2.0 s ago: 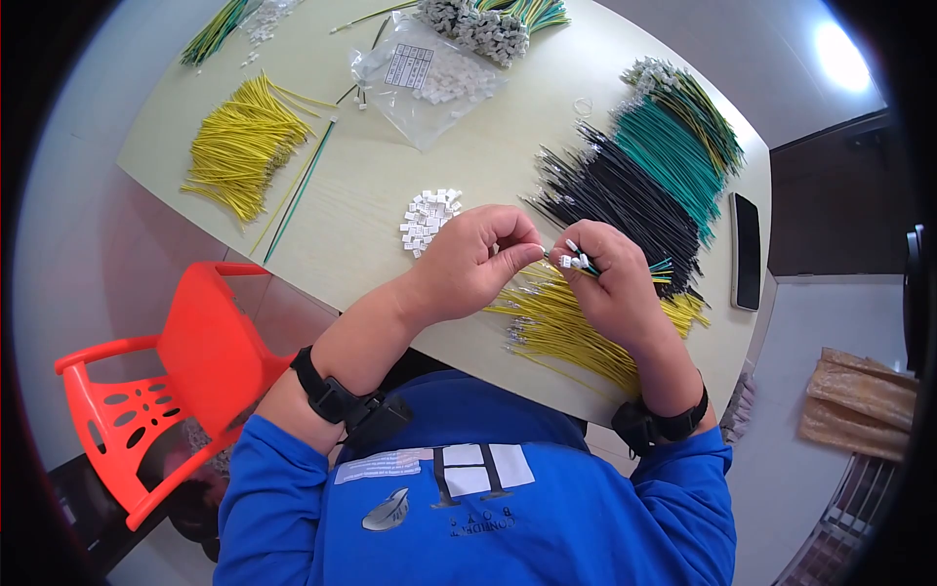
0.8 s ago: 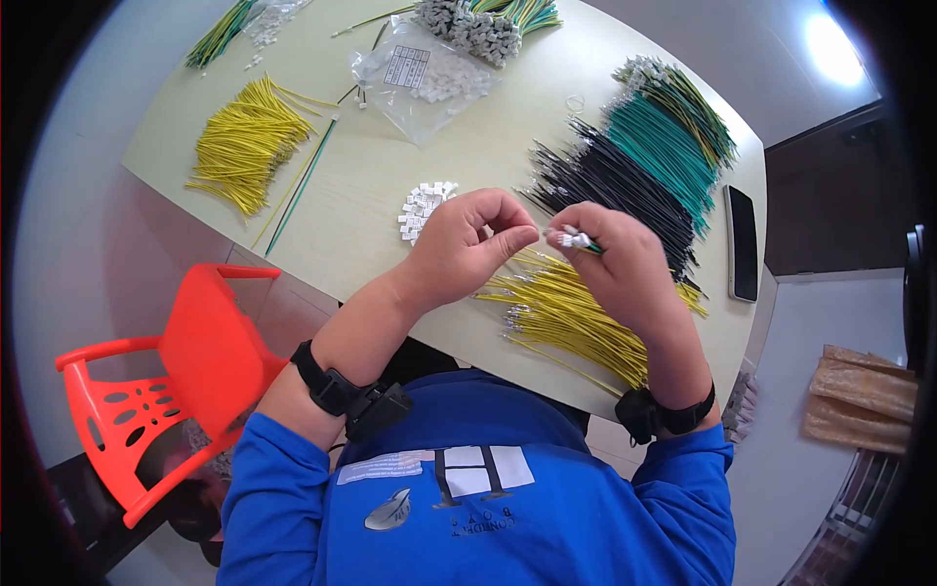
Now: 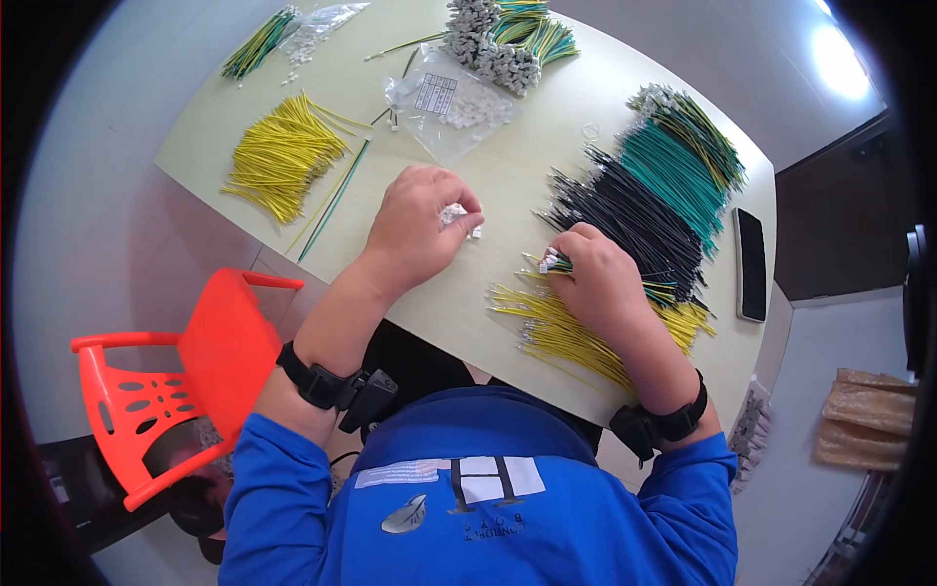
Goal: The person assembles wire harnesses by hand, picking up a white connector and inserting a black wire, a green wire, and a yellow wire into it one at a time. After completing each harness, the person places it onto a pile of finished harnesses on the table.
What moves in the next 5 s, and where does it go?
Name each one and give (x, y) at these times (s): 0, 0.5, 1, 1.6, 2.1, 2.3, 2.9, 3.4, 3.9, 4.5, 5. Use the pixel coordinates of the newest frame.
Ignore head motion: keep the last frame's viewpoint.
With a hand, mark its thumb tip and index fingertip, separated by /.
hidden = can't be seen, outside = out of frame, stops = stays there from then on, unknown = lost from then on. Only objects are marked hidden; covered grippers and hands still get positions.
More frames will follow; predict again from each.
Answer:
bunch of wire harnesses with white connectors: (562, 265) (593, 256) (593, 258) (601, 261) (627, 272) (610, 276) (601, 274) (596, 270) stops
small white connector: hidden hidden (510, 241) (532, 242) (553, 244) (550, 244) (541, 232) (542, 234) (548, 241) (554, 250) (555, 252)
left hand: (473, 216)/(468, 208) (484, 244)/(481, 235) (497, 246)/(490, 236) (518, 249)/(510, 238) (548, 242)/(562, 230) (546, 246)/(560, 234) (534, 232)/(544, 227) (538, 231)/(546, 228) (541, 238)/(545, 234) (546, 253)/(551, 242) (548, 257)/(546, 251)
right hand: (562, 271)/(554, 255) (584, 257)/(575, 238) (578, 258)/(573, 244) (577, 253)/(577, 241) (593, 260)/(595, 249) (585, 263)/(588, 253) (576, 263)/(576, 254) (570, 260)/(573, 252) (566, 260)/(572, 253) (572, 265)/(573, 258) (583, 271)/(576, 258)

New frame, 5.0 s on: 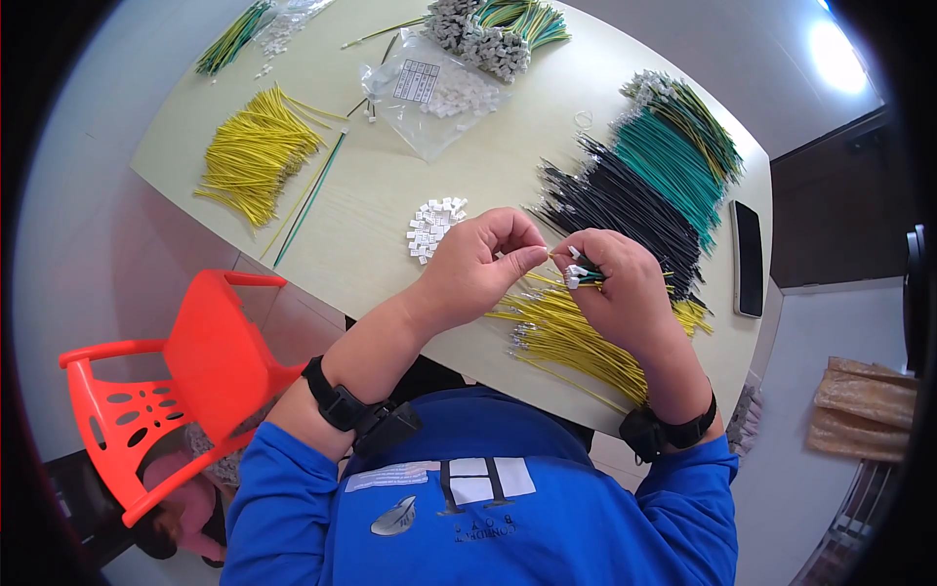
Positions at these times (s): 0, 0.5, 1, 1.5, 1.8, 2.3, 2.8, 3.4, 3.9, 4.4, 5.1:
bunch of wire harnesses with white connectors: (589, 274) (579, 282) (590, 266) (602, 190) (626, 204) (629, 257) (619, 272) (610, 274) (603, 278) (594, 285) (599, 277)
yellow wire: (555, 255) (551, 259) (553, 253) (588, 261) (588, 257) (575, 255) (568, 258) (559, 255) (555, 260) (551, 261) hidden
black wire: hidden hidden hidden hidden hidden (587, 231) (565, 244) (563, 253) (556, 258) stops
right hand: (578, 273)/(570, 259) (573, 279)/(562, 263) (580, 264)/(571, 248) (591, 191)/(600, 178) (606, 199)/(610, 183) (605, 247)/(590, 220) (589, 259)/(580, 240) (576, 263)/(581, 257) (570, 267)/(574, 261) stops

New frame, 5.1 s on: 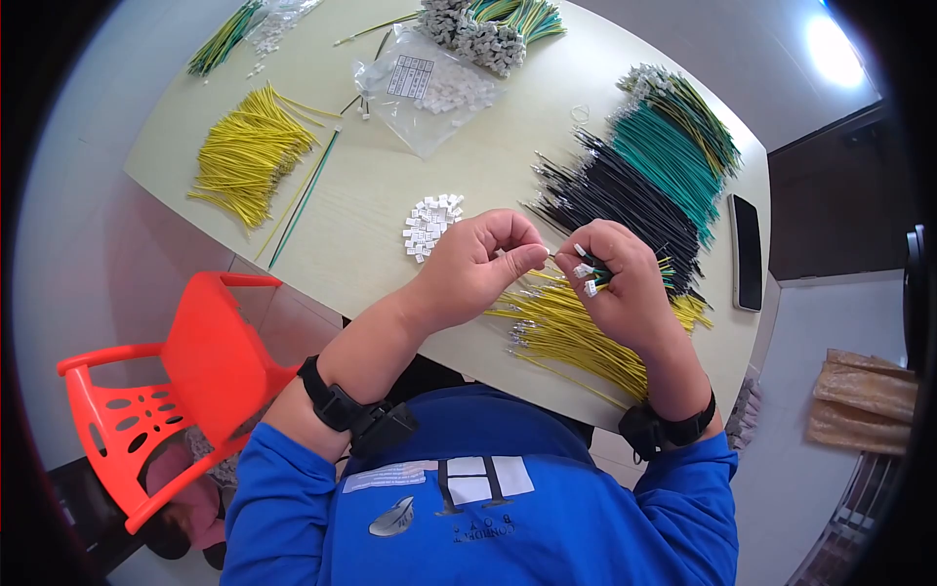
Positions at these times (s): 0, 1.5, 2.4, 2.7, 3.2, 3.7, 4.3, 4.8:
bunch of wire harnesses with white connectors: (599, 274) (596, 269) (595, 265) (605, 265) (593, 268) (663, 172) (645, 149) (629, 235)
black wire: (553, 255) (549, 252) (550, 250) (552, 245) (549, 249) (577, 253) (586, 261) (577, 253)
right hand: (564, 264)/(572, 261) (556, 257)/(566, 253) (557, 253)/(567, 251) (565, 253)/(570, 244) (559, 255)/(569, 248) (629, 171)/(638, 163) (641, 149)/(647, 142) (593, 224)/(595, 214)

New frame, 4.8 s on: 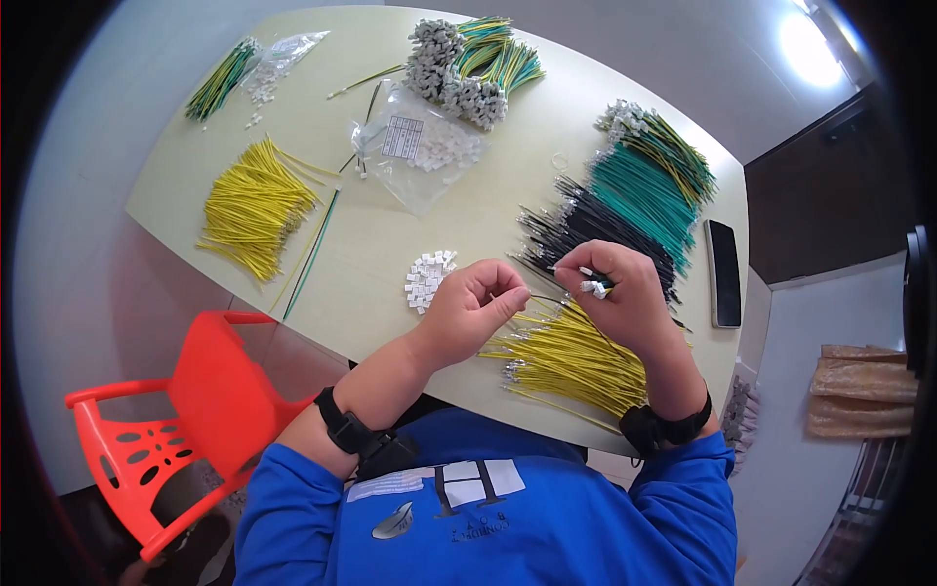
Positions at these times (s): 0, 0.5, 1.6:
bunch of wire harnesses with white connectors: (602, 284) (589, 302) (579, 312)
green wire: (556, 271) (542, 293) (537, 301)
right hand: (570, 276)/(571, 268) (560, 305)/(562, 293) (547, 311)/(554, 302)

